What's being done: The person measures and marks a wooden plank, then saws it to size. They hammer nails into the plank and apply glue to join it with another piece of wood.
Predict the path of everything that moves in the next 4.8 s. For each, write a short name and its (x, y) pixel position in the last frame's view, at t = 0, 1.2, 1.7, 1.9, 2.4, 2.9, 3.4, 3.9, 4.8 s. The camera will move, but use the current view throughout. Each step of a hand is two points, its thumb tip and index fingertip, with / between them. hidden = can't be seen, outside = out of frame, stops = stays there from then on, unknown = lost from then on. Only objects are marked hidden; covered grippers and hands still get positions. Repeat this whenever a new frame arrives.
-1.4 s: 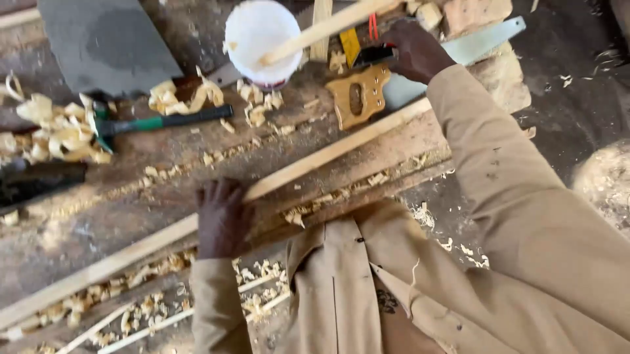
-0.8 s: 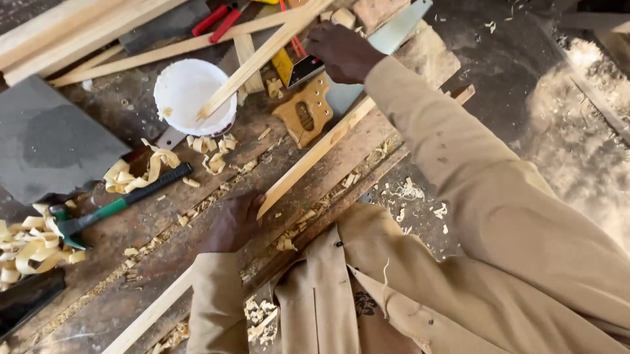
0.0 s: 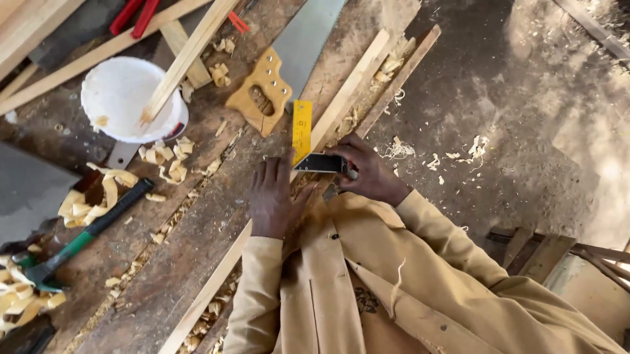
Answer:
long thin wooden plank: (274, 197) (271, 197) (271, 196) (268, 199) (258, 207) (246, 221) (280, 138) (310, 37) outside
yellow and black try square: (305, 148) (299, 143) (299, 144) (299, 144) (293, 143) (192, 122) (218, 100) (218, 100) outside
red pencil: hidden (343, 143) (340, 135) (348, 150) (363, 119) (377, 92) stops
hand saw with light wooden handle: (293, 57) (293, 57) (293, 57) (293, 57) (293, 57) (293, 57) outside outside outside
left hand: (310, 182)/(290, 155) (312, 169)/(302, 155) (310, 166)/(301, 153) (309, 168)/(300, 155) (304, 167)/(295, 155) (278, 199)/(265, 185) (287, 140)/(273, 124) (337, 19)/outside outside
right hand: (341, 173)/(330, 150) (332, 137)/(323, 138) (330, 124)/(319, 130) (329, 141)/(321, 147) (333, 131)/(328, 115) (220, 155)/(209, 123) (352, 47)/outside (518, 7)/outside outside

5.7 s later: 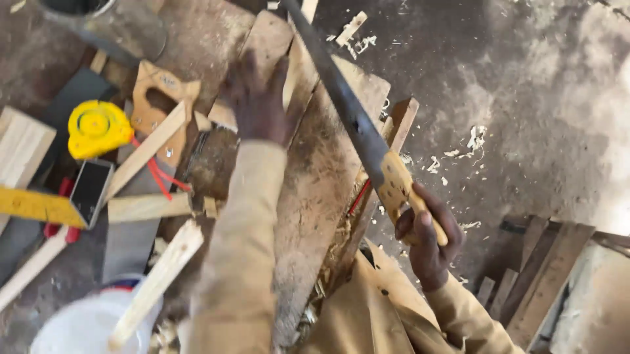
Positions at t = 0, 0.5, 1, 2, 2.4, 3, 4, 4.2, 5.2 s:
long thin wooden plank: (295, 64) (313, 69) (316, 69) (309, 63) (298, 57) (296, 59) (285, 54) (290, 59) (298, 82)
hand saw with light wooden handle: (366, 138) (391, 140) (388, 131) (353, 73) (360, 30) outside (280, 36) (305, 52) (316, 66)
left hand: (295, 99)/(276, 50) (308, 72)/(303, 37) (308, 72)/(301, 34) (302, 71)/(300, 34) (303, 81)/(260, 41) (295, 78)/(251, 33) (280, 79)/(243, 39) (301, 82)/(259, 44) (299, 87)/(259, 49)
right hand: (421, 210)/(410, 187) (445, 210)/(428, 187) (441, 192)/(427, 171) (393, 134)/(403, 114) (383, 103)/(377, 75) (371, 82)/(357, 58) (335, 117)/(344, 91) (356, 121)/(349, 98) (343, 73)/(341, 52)

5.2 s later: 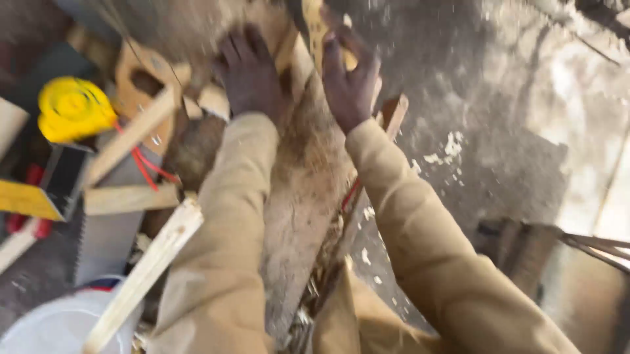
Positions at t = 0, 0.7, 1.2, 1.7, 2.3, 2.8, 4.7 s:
long thin wooden plank: (287, 54) (287, 37) (351, 103) (350, 105) (350, 95) (348, 110) (349, 122)
hand saw with light wooden handle: (313, 25) outside (372, 58) (416, 200) (416, 205) (407, 133) (399, 129)
left hand: (288, 60)/(247, 15) (294, 68)/(259, 19) (339, 122)/(329, 98) (340, 127)/(336, 105) (330, 124)/(327, 98) (328, 137)/(329, 117) (336, 133)/(333, 109)
right hand: (340, 37)/(338, 16) (335, 1)/outside (397, 111)/(393, 90) (455, 279)/(454, 258) (445, 284)/(450, 266) (424, 184)/(415, 158) (401, 172)/(401, 148)

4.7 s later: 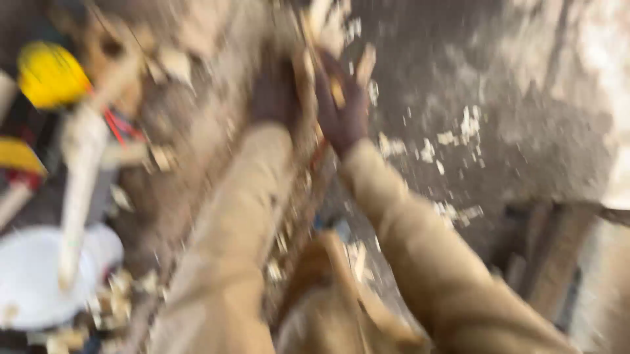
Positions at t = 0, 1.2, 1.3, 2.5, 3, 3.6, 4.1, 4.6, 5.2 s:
long thin wooden plank: (303, 69) (298, 100) (295, 56) (309, 65) (305, 82) (297, 73) (219, 232) (172, 286) outside
hand saw with light wooden handle: (313, 39) (325, 62) (311, 39) (314, 33) (333, 89) (369, 159) (252, 103) (124, 87) (124, 87)
left hand: (291, 80)/(286, 57) (285, 61)/(288, 63) (295, 73)/(292, 51) (296, 74)/(297, 47) (289, 96)/(291, 64) (283, 87)/(284, 58) (217, 242)/(193, 237) (127, 318)/(141, 318) (170, 297)/(151, 306)
right hand: (323, 86)/(325, 65) (326, 65)/(322, 59) (341, 106)/(341, 79) (333, 67)/(329, 40) (352, 164)/(361, 145) (419, 271)/(417, 246) (272, 175)/(265, 150) (101, 253)/(87, 245) (240, 137)/(224, 126)

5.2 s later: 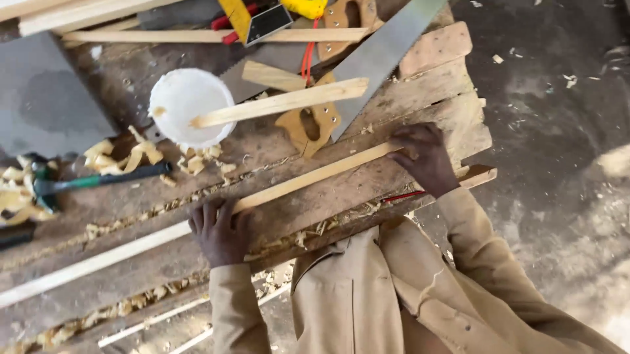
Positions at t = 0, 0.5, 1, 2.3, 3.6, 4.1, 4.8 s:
long thin wooden plank: (202, 222) (191, 239) (192, 238) (207, 224) (188, 236) stops
small bunch of nails: hidden hidden hidden outside (277, 124) stops
left hand: (252, 206)/(236, 199) (263, 200)/(251, 199) (258, 206)/(255, 202) (253, 181)/(252, 182) (246, 163)/(243, 159) (254, 156)/(251, 150) (159, 263)/(160, 260)
right hand: (386, 157)/(385, 141) (360, 180)/(360, 166) outside outside (264, 119)/(263, 123) (266, 119)/(276, 118) (124, 206)/(110, 207)

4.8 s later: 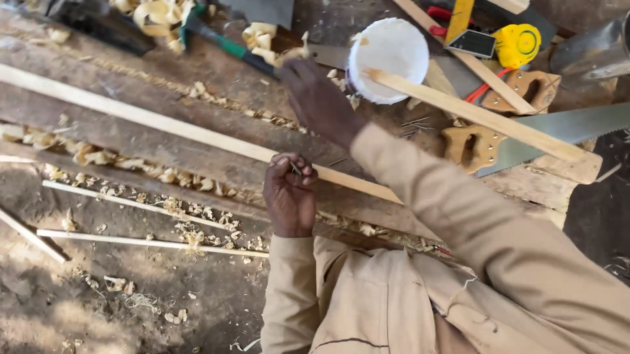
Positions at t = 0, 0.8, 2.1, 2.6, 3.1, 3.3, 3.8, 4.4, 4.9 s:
long thin wooden plank: (207, 137) (207, 137) (395, 201) (401, 200) (394, 200) (396, 200) (401, 196) stops
green and black claw hammer: (231, 47) (372, 159) (535, 274) (519, 273) (513, 266) (512, 264) (568, 304) (546, 290) (541, 285)
single steel nail: (295, 168) (369, 186) (497, 227) (498, 226) (492, 224) (496, 226) (523, 231) (523, 231) hidden
left hand: (286, 163)/(289, 161) (362, 180)/(365, 177) (522, 233)/(520, 237) (523, 233)/(520, 236) (512, 235)/(516, 238) (520, 239)/(515, 242) (510, 251)/(508, 249) (446, 260)/(446, 259) (436, 259)/(438, 253)
right hand: (293, 94)/(283, 85) (382, 196)/(384, 195) (550, 306)/(542, 298) (550, 311)/(565, 286) (547, 310)/(563, 285) (549, 320)/(558, 295) (591, 346)/(612, 324) (575, 335)/(590, 309) (568, 329)/(582, 302)

